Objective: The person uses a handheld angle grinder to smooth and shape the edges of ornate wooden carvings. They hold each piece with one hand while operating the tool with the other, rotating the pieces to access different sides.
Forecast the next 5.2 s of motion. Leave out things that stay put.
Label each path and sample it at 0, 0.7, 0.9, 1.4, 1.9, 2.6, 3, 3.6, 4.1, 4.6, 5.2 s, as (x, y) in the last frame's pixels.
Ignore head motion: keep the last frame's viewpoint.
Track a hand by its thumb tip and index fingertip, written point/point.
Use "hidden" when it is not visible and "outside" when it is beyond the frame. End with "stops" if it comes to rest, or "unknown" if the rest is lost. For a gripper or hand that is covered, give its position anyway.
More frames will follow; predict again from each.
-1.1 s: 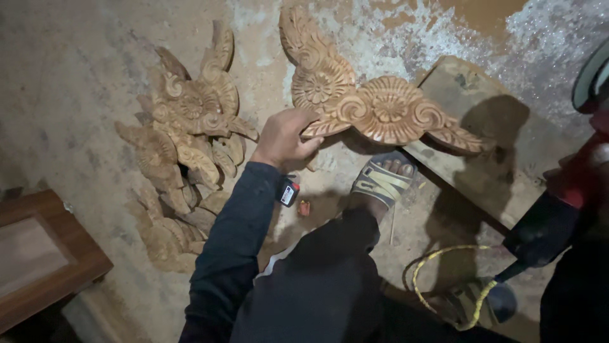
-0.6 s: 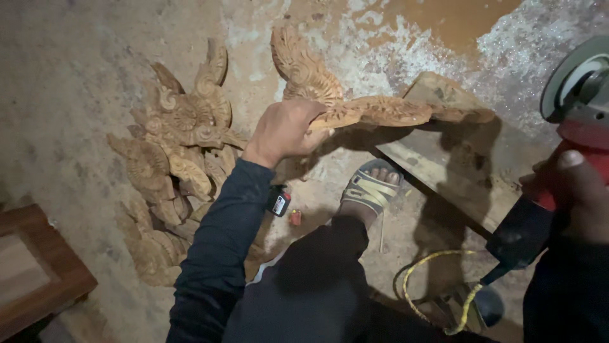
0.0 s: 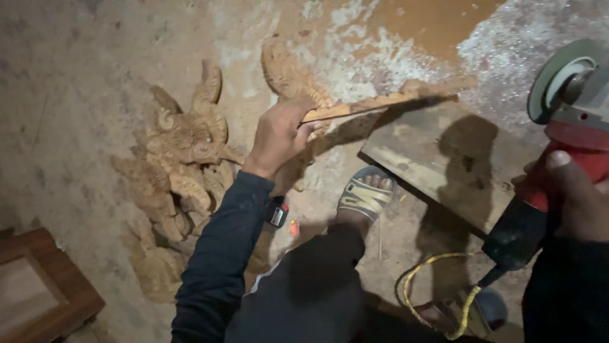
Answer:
carved wooden floral ornament: (379, 103) (405, 116) (408, 119) (427, 127) (433, 130) (400, 109) (409, 112) (407, 117) (408, 114) (416, 114) (404, 114)
red angle grinder: (569, 148) (590, 157) (588, 157) (592, 155) (587, 164) (509, 162) (461, 166) (448, 169) (452, 171) (477, 163) (452, 172)
left hand: (317, 124)/(313, 105) (383, 192)/(397, 184) (376, 136)/(377, 107) (394, 152)/(392, 144) (396, 69)/(397, 75) (378, 120)/(362, 117) (389, 147)/(378, 138) (396, 155)/(383, 147) (391, 152)/(380, 144) (375, 147)/(366, 141) (373, 144)/(362, 140)
right hand: (557, 166)/(557, 155) (570, 161)/(577, 151) (568, 164)/(577, 155) (572, 165)/(575, 156) (567, 174)/(573, 159) (478, 188)/(509, 156) (440, 196)/(483, 157) (429, 203)/(477, 158) (433, 205)/(476, 169) (461, 191)/(475, 175) (433, 206)/(475, 167)

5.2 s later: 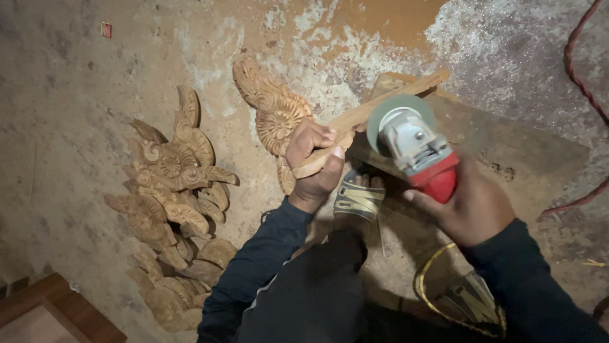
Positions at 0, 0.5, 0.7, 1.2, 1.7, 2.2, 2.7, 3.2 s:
carved wooden floral ornament: (360, 115) (358, 116) (362, 116) (364, 115) (358, 118) (358, 121) (337, 135) (338, 138)
red angle grinder: (425, 160) (423, 161) (436, 154) (467, 138) (395, 171) (422, 155) (477, 137) (423, 151)
left hand: (338, 148)/(327, 146) (336, 149)/(325, 146) (331, 149)/(322, 147) (294, 149)/(294, 145) (294, 153)/(294, 148) (288, 155)/(288, 149) (253, 162)/(257, 160) (273, 175)/(269, 170)
right hand: (410, 197)/(448, 150) (408, 199)/(440, 153) (419, 189)/(439, 156) (450, 164)/(463, 150) (386, 203)/(411, 159) (412, 183)/(425, 158) (455, 167)/(481, 145) (412, 183)/(450, 144)

